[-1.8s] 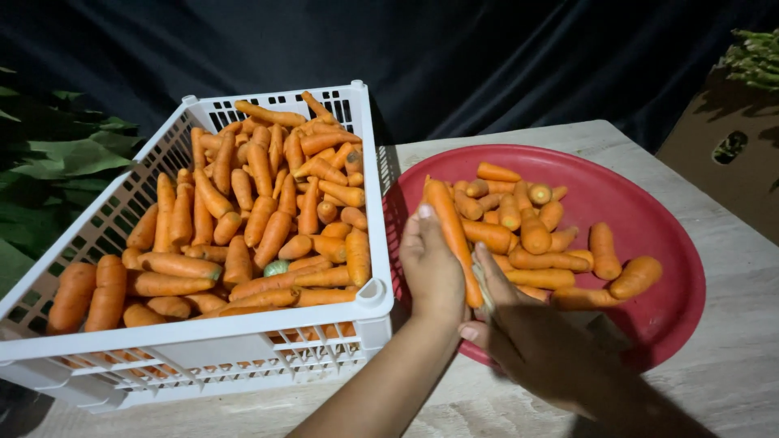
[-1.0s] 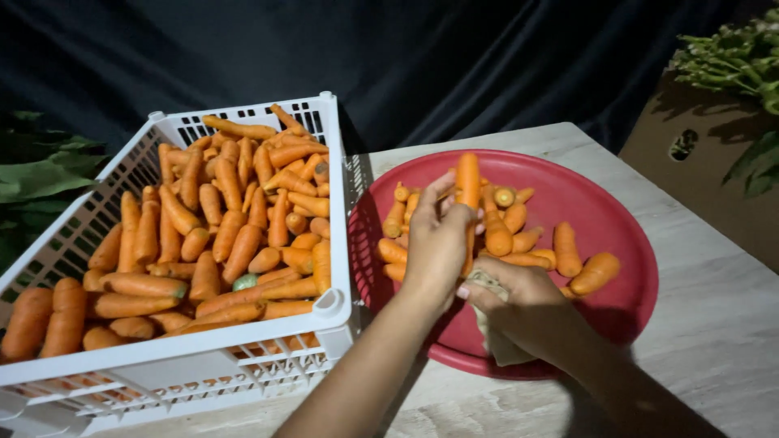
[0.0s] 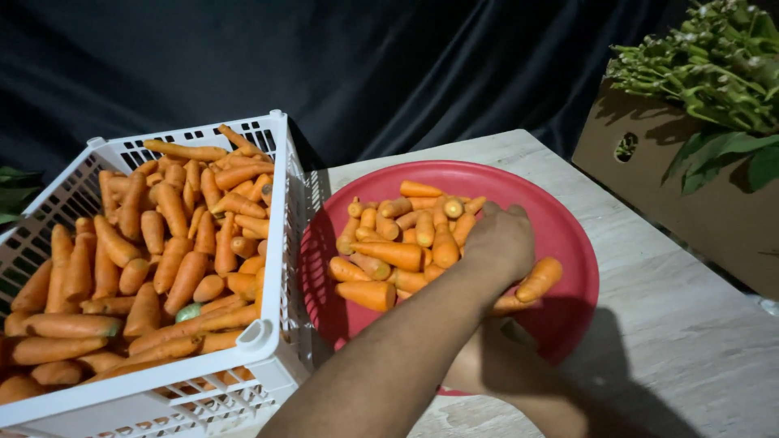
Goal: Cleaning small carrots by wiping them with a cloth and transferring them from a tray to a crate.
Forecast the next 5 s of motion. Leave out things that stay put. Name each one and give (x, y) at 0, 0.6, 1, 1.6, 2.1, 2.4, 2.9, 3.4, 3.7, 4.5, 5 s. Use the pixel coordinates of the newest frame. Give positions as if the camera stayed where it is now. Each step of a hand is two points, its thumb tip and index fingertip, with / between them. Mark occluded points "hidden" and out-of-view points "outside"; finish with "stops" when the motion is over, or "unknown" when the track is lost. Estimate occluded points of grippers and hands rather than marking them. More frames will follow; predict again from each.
beige cloth: (516, 331) (461, 330) (422, 329) (437, 339) (447, 341) (458, 335) (474, 331) (449, 322) (447, 327) (450, 338) (464, 357)
tapered orange carrot: hidden hidden hidden hidden hidden (269, 174) (439, 304) (434, 317) (436, 294) (439, 308) (448, 318)
left hand: (513, 239)/(510, 225) (518, 244)/(513, 232) (359, 227)/(348, 211) (199, 300)/(212, 295) (184, 272)/(194, 261) (275, 199)/(279, 175) (430, 271)/(434, 265) (432, 301)/(426, 272) (444, 319)/(439, 285) (445, 316)/(442, 282) (446, 322)/(451, 281)
right hand: (365, 285)/(369, 277) (383, 247)/(380, 247) (399, 349)/(395, 298) (430, 315)/(421, 284) (437, 290)/(432, 287) (454, 270)/(457, 283) (465, 265)/(464, 275) (432, 314)/(433, 273) (422, 312)/(421, 253) (442, 288)/(423, 265) (454, 268)/(427, 266)

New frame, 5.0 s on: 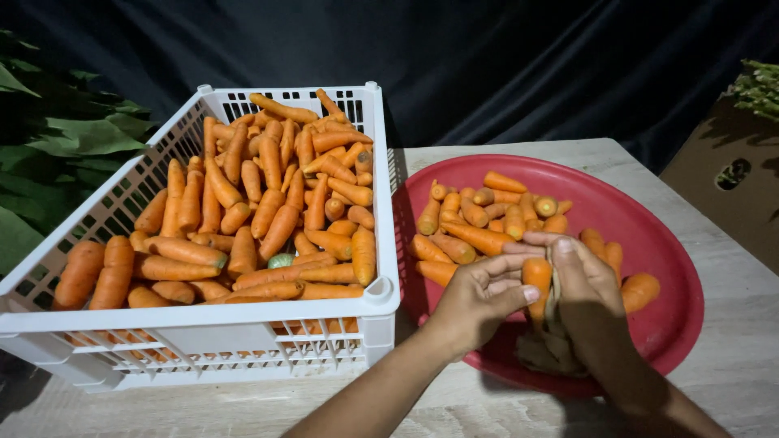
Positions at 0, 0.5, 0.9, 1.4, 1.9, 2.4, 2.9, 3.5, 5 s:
tapered orange carrot: (537, 288) (531, 294) (525, 292) (536, 296) (534, 294) (517, 291) (529, 285) (543, 290) (530, 270)
left hand: (536, 291)/(540, 256) (535, 290)/(530, 258) (524, 276)/(527, 245) (532, 285)/(535, 260) (540, 290)/(538, 265) (537, 295)/(533, 268) (530, 278)/(528, 246) (549, 292)/(541, 255) (539, 279)/(526, 251)
right hand: (557, 240)/(522, 237) (547, 250)/(519, 240) (548, 252)/(518, 232) (556, 240)/(527, 232) (550, 249)/(520, 229) (531, 261)/(511, 240) (568, 238)/(528, 223) (559, 239)/(536, 230) (556, 248)/(531, 236)

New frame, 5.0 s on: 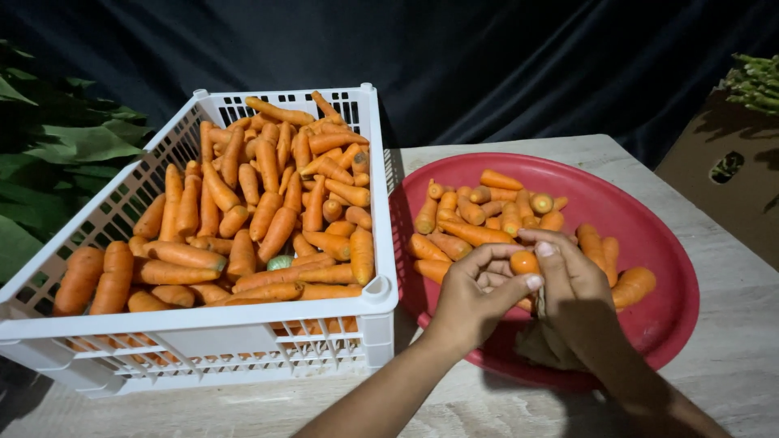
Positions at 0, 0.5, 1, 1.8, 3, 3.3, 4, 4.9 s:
beige cloth: (545, 333) (540, 335) (561, 335) (556, 335) (563, 329) (547, 331) (566, 312) (578, 313)
tapered orange carrot: (525, 266) (519, 265) (541, 273) (543, 280) (546, 276) (521, 262) (529, 245) (542, 249)
left hand: (534, 275)/(521, 248) (528, 274)/(528, 247) (554, 294)/(540, 255) (538, 297)/(545, 260) (546, 296)/(543, 267) (523, 269)/(516, 253) (521, 275)/(509, 241) (526, 277)/(524, 244)
right hand: (549, 244)/(525, 233) (544, 249)/(520, 239) (555, 234)/(531, 237) (555, 238)/(527, 246) (578, 229)/(561, 222) (546, 241)/(527, 219) (591, 222)/(562, 213) (621, 209)/(591, 204)

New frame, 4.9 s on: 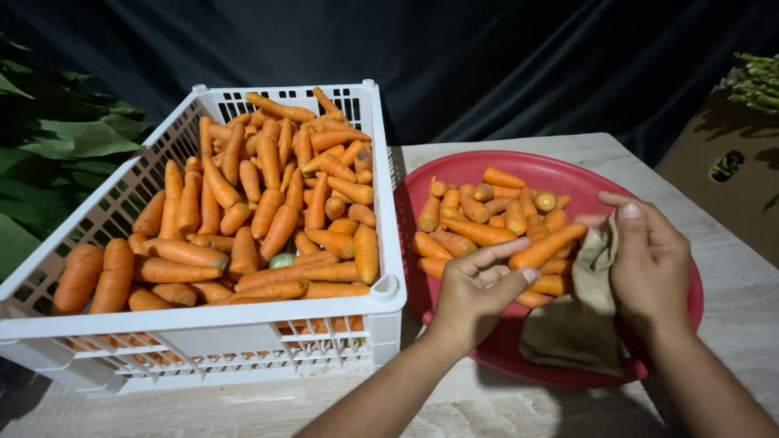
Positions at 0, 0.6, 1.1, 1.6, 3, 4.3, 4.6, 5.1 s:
beige cloth: (582, 310) (562, 325) (584, 308) (566, 325) (633, 313) (598, 317) (596, 324) (610, 317)
tapered orange carrot: (547, 247) (545, 265) (542, 244) (548, 266) (499, 281) (493, 277) stops
left hand: (531, 274)/(528, 241) (544, 293)/(539, 253) (534, 275)/(532, 246) (547, 293)/(544, 258) (493, 268)/(511, 253) (409, 215)/(419, 201) (326, 203)/(332, 198) (321, 167)/(323, 166)
right hand: (626, 206)/(596, 201) (569, 231)/(552, 218) (632, 206)/(599, 203) (578, 226)/(557, 214) (678, 200)/(618, 212) (603, 223)/(570, 220) (567, 257)/(571, 240) (593, 261)/(591, 258)

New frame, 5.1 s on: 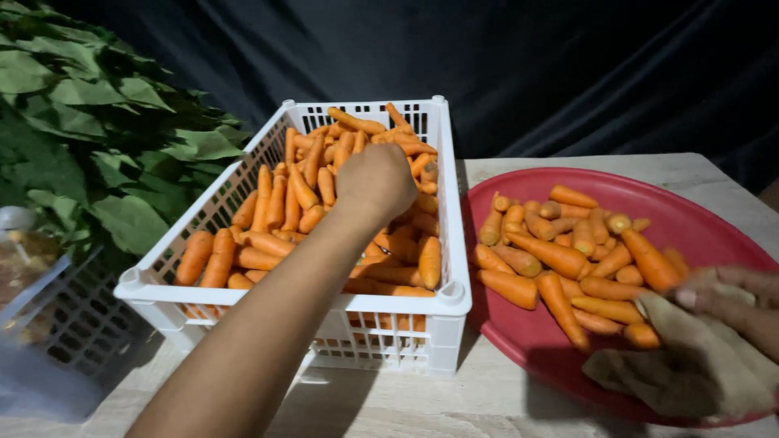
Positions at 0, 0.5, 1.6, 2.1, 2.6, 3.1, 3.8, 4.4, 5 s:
beige cloth: (694, 359) (649, 297) (632, 320) (650, 338) (652, 347) (654, 360) (659, 355) (676, 356) (648, 363)
thick orange carrot: hidden (617, 188) (626, 272) (632, 297) (616, 292) (625, 309) (630, 314) (640, 320) (624, 308)
left hand: (391, 180)/(393, 178) (578, 191)/(573, 195) (627, 349)/(640, 284) (638, 360)/(637, 308) (632, 342)/(642, 306) (626, 343)/(638, 328) (622, 345)/(639, 320) (637, 357)/(650, 327) (630, 348)/(629, 312)
right hand: (674, 295)/(673, 291) (707, 286)/(685, 225) (594, 305)/(639, 223) (655, 266)/(621, 253) (690, 247)/(629, 257) (645, 265)/(604, 260) (657, 262)/(614, 248) (661, 262)/(621, 239) (648, 269)/(621, 237)

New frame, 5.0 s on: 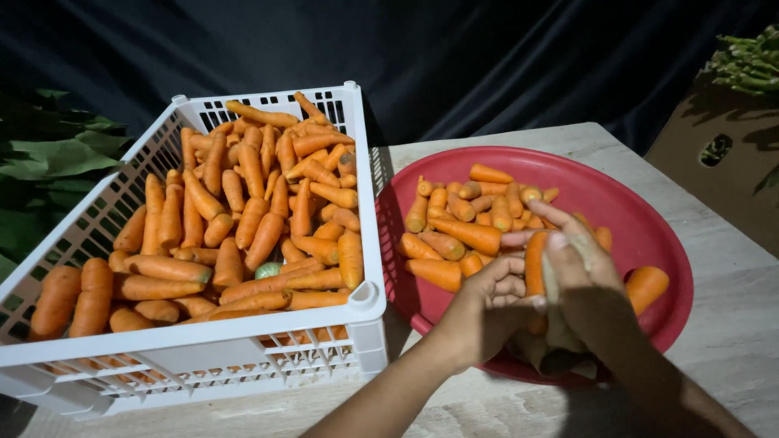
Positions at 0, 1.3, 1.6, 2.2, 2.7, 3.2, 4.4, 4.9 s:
beige cloth: (560, 322) (580, 304) (559, 321) (568, 306) (537, 338) (574, 321) (585, 304) (559, 315)
thick orange carrot: (537, 274) (549, 264) (543, 274) (537, 287) (528, 264) (554, 280) (532, 262) (541, 260)
left hand: (546, 311)/(543, 277) (553, 314)/(547, 258) (550, 307)/(534, 260) (534, 285)/(543, 275) (531, 282)/(520, 249) (556, 313)/(545, 274) (512, 278)/(529, 253) (545, 296)/(539, 258)
right hand: (551, 235)/(528, 207) (580, 210)/(525, 208) (571, 234)/(525, 219) (569, 217)/(550, 240) (548, 248)/(525, 206) (572, 222)/(547, 228) (617, 203)/(586, 204) (562, 230)/(545, 207)

